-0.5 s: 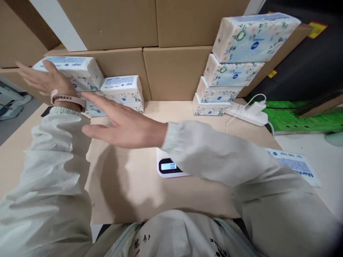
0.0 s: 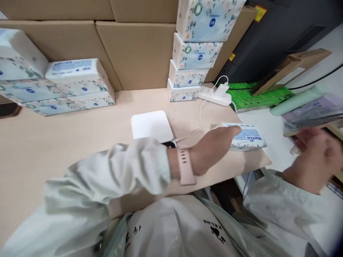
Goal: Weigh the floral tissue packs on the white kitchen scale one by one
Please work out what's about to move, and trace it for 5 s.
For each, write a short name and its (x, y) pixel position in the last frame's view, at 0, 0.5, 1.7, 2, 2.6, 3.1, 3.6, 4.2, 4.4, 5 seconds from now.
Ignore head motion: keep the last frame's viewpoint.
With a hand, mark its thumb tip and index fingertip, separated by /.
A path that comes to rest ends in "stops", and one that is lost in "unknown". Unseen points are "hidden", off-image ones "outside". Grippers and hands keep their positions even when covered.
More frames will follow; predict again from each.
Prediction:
floral tissue pack: (245, 136) (205, 102) (155, 122) stops
left hand: (244, 127)/(246, 138) (177, 113)/(183, 102) (97, 135)/(115, 123) (99, 136)/(116, 123) (101, 137)/(119, 125) stops
right hand: (325, 134)/(307, 131) (226, 127)/(224, 103) (196, 119)/(185, 120) (199, 118)/(186, 124) (199, 119)/(186, 130) (200, 120)/(187, 131) (199, 120)/(186, 131) (199, 120)/(186, 131) (200, 120)/(186, 131) (200, 121)/(182, 128)

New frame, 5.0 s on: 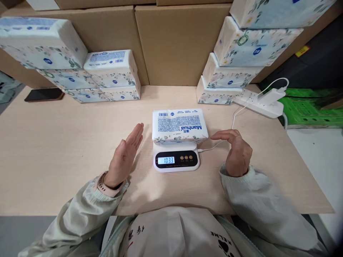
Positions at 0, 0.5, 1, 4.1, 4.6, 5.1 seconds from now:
floral tissue pack: (281, 12) (281, 12) (281, 12) (182, 101) (176, 123) (176, 123)
right hand: (240, 137)/(211, 139) (238, 137)/(210, 135) (240, 137)/(211, 134) (207, 134)/(216, 88) (232, 138)/(236, 114) (244, 144)/(248, 117)

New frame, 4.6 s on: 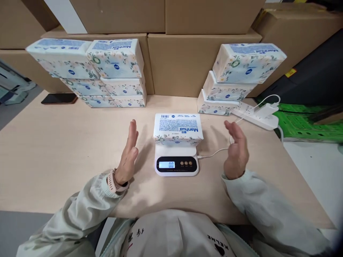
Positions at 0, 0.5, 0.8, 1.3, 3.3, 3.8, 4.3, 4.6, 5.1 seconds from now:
floral tissue pack: (178, 129) (178, 129) (178, 129) (178, 129) hidden (41, 27) stops
floral tissue pack: (248, 63) (248, 63) (248, 63) (248, 63) (248, 63) (248, 63) (200, 103) (179, 130) (179, 130)
right hand: (229, 145)/(233, 124) (239, 152)/(243, 128) (244, 150)/(247, 126) (235, 151)/(234, 128) (273, 82)/(297, 39) unknown

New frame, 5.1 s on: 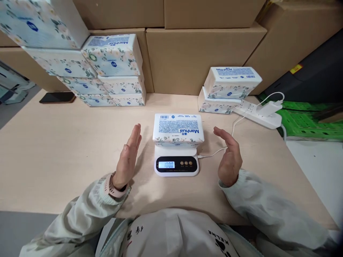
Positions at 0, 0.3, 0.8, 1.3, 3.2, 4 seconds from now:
floral tissue pack: (178, 130) (178, 130) (178, 130) (178, 130) (174, 129) (92, 15)
left hand: (125, 143)/(140, 125) (126, 145)/(141, 127) (128, 146)/(144, 129) (128, 147)/(145, 130) (148, 142)/(156, 120) (110, 37)/(78, 1)
right hand: (225, 153)/(220, 131) (226, 153)/(218, 133) (223, 154)/(215, 134) (223, 154)/(214, 134) (191, 156)/(204, 124) (113, 24)/outside

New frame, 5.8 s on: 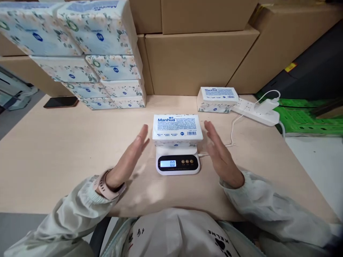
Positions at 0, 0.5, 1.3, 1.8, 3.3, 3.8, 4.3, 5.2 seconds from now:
floral tissue pack: (177, 130) (177, 130) (177, 130) (177, 130) (112, 113) (115, 111) stops
floral tissue pack: (218, 99) (218, 99) (218, 99) (218, 99) (218, 99) (217, 100) (210, 92) (177, 129)
left hand: (139, 136)/(152, 123) (126, 141)/(139, 126) (130, 142)/(143, 131) (134, 144)/(147, 132) (103, 111)/(98, 106) (168, 82)/(171, 89) (196, 78)/(208, 94) (104, 136)/(129, 121)
right hand: (204, 145)/(208, 121) (229, 148)/(232, 127) (230, 147)/(227, 129) (226, 148)/(212, 139) (122, 123)/(124, 116) (237, 79)/(237, 95) unknown

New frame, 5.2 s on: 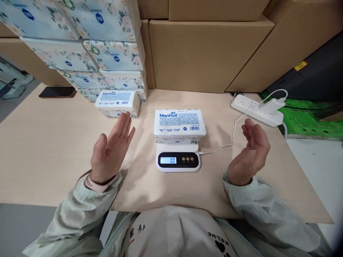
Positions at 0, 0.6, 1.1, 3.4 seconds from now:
floral tissue pack: (100, 19) (100, 19) (100, 19) (127, 34)
left hand: (103, 130)/(129, 115) (114, 133)/(137, 118) (132, 131)/(150, 118) (81, 40)/(97, 50)
right hand: (248, 150)/(254, 125) (252, 158)/(255, 128) (226, 145)/(224, 122) (184, 48)/(166, 33)

